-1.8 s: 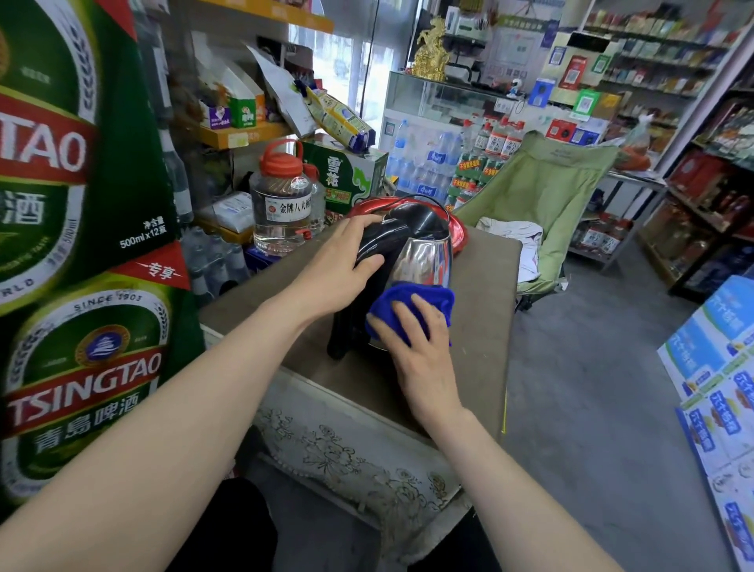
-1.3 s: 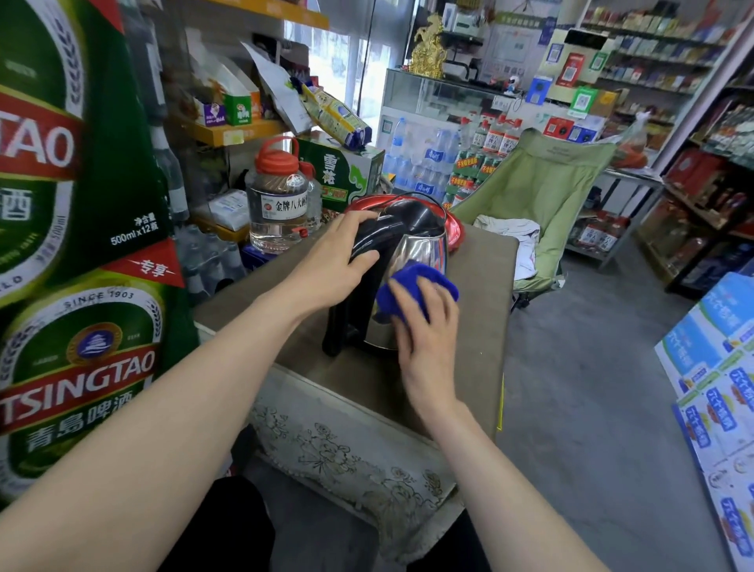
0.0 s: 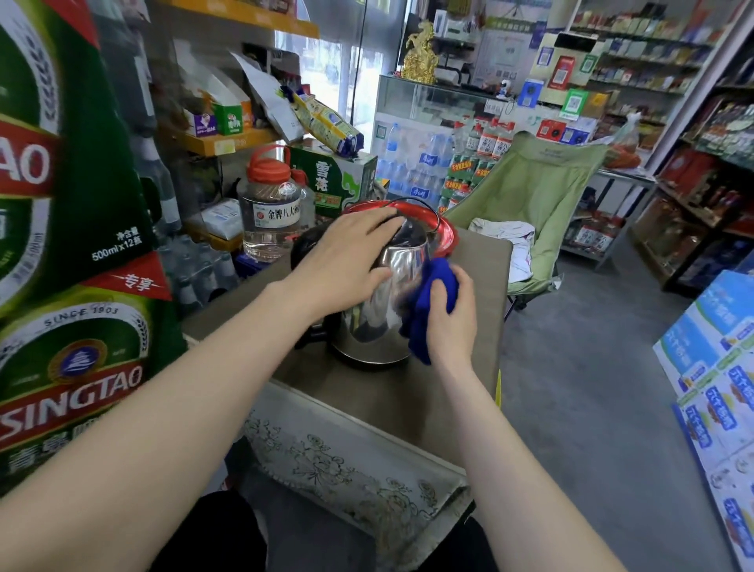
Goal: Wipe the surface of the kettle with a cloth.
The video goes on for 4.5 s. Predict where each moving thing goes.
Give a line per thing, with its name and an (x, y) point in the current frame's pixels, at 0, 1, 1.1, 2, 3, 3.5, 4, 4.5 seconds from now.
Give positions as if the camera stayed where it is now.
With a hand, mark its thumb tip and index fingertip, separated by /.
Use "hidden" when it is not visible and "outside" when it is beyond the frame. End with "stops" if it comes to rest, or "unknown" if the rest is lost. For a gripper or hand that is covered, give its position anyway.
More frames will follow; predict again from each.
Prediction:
stainless steel kettle with black handle: (375, 295) (377, 292) (377, 290) (358, 291) (349, 292) stops
blue cloth: (431, 302) (437, 283) (436, 283) (408, 299) (404, 283) (394, 260) (403, 269) (391, 320)
left hand: (392, 266)/(399, 207) (394, 278)/(399, 215) (397, 279)/(399, 214) (403, 275)/(381, 208) (361, 257)/(364, 198) (370, 258)/(360, 196) (369, 259)/(359, 195) (367, 270)/(355, 200)
right hand: (436, 285)/(444, 265) (445, 257)/(439, 247) (441, 257)/(430, 244) (412, 271)/(411, 251) (405, 268)/(408, 246) (390, 251)/(396, 229) (405, 242)/(407, 224) (400, 307)/(410, 281)

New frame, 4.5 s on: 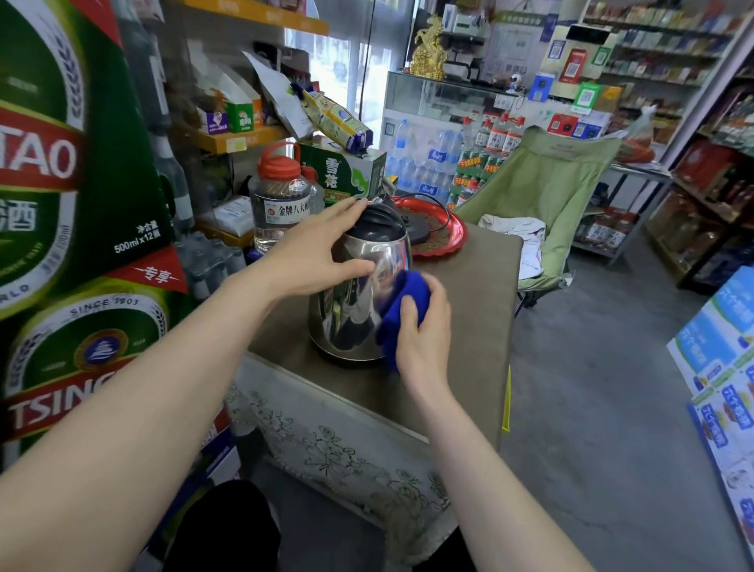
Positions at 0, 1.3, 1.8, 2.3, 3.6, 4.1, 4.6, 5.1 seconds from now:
stainless steel kettle with black handle: (359, 283) (384, 292) (384, 285) (374, 275) (391, 286) (394, 274) (398, 259) (398, 262)
blue cloth: (402, 313) (434, 313) (440, 302) (410, 338) (437, 237) (416, 299) (427, 293) (452, 296)
left hand: (379, 263)/(367, 194) (415, 273)/(399, 194) (415, 262)/(396, 192) (386, 258)/(358, 184) (364, 238)/(361, 265) (366, 214)/(365, 252) (342, 188)/(354, 221) (342, 197)/(356, 232)
right hand: (411, 300)/(421, 274) (440, 300)/(451, 274) (432, 280)/(448, 265) (420, 314)/(426, 295) (407, 255)/(407, 226) (400, 326)/(391, 300) (412, 317)/(417, 280) (461, 283)/(469, 260)

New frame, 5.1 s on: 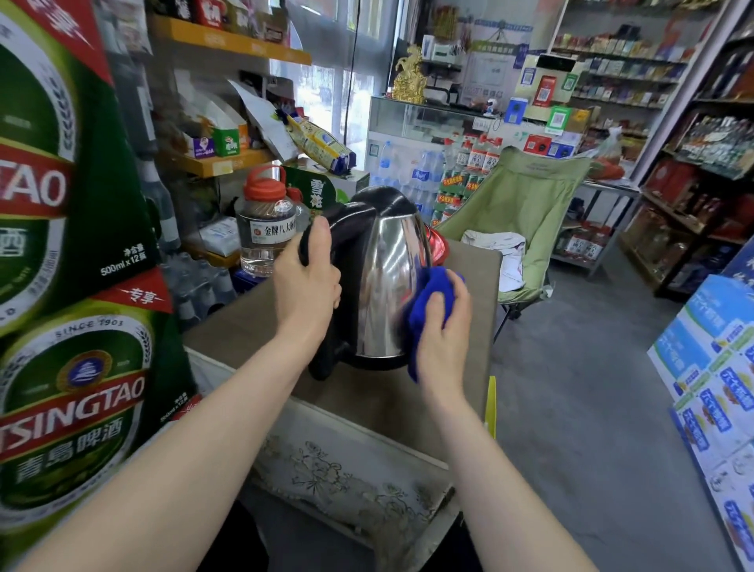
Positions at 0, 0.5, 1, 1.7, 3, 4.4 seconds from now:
stainless steel kettle with black handle: (375, 278) (387, 310) (379, 308) (383, 303) (361, 292) (366, 309)
blue cloth: (429, 309) (440, 287) (430, 303) (434, 333) (404, 294) (423, 294)
left hand: (320, 219)/(335, 251) (350, 263)/(350, 292) (365, 276)/(353, 236) (372, 263)/(390, 220) (408, 250)/(341, 211) (388, 284)/(383, 220)
right hand: (437, 297)/(444, 274) (443, 283)/(449, 260) (434, 299)/(441, 276) (449, 306)/(445, 294) (408, 266)/(414, 248) (425, 258)/(418, 248)

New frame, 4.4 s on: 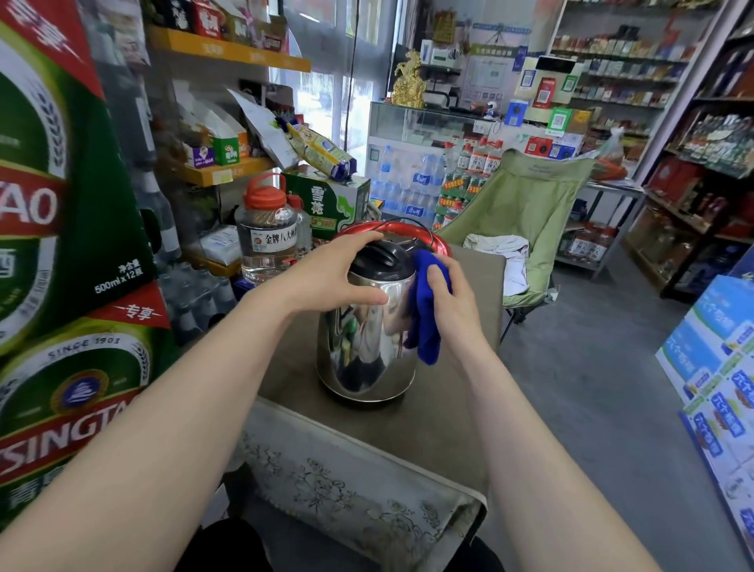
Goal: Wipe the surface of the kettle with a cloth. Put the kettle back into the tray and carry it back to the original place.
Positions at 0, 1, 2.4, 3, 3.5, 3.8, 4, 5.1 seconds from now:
stainless steel kettle with black handle: (369, 322) (377, 301) (477, 196) (411, 180) (408, 191) (401, 193) (399, 194) (398, 201)
blue cloth: (426, 304) (422, 405) stops
left hand: (391, 296)/(385, 230) (373, 292)/(336, 252) (473, 200)/(450, 179) (414, 184)/(368, 175) (420, 188)/(369, 185) (406, 196)/(361, 185) (405, 198)/(359, 188) (407, 202)/(362, 193)
right hand: (429, 268)/(421, 258) (425, 275)/(432, 250) (506, 183)/(503, 182) (437, 167)/(437, 163) (431, 182)/(429, 178) (427, 180)/(423, 176) (423, 182)/(419, 176) (423, 191)/(418, 184)

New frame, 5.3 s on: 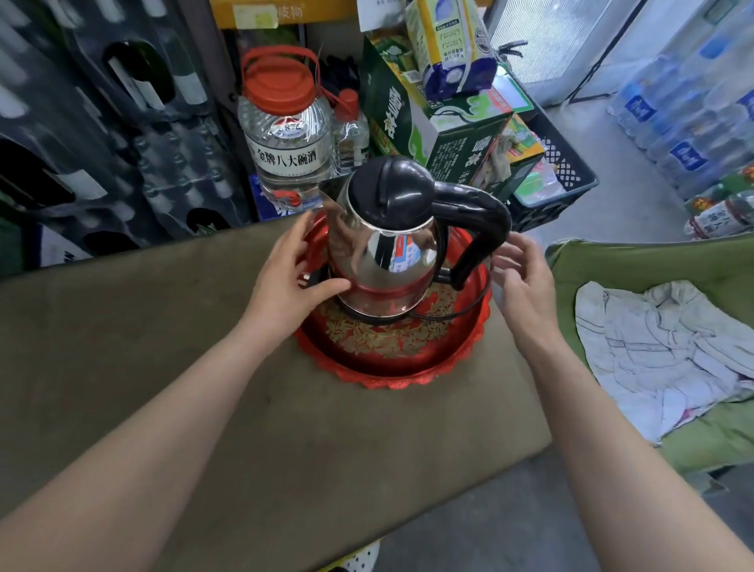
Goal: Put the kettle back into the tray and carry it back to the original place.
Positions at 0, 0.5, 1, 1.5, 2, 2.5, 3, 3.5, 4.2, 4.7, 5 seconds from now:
stainless steel kettle with black handle: (385, 238) (386, 234) (364, 281) (212, 425) hidden hidden hidden hidden hidden hidden hidden
round red tray: (391, 309) (386, 304) (362, 368) outside hidden hidden hidden hidden hidden hidden hidden
left hand: (350, 281)/(312, 210) (298, 296)/(282, 274) (247, 351)/(244, 310) outside unknown
right hand: (506, 268)/(499, 237) (484, 276)/(473, 278) (487, 338)/(478, 335) (482, 494)/(464, 470) unknown

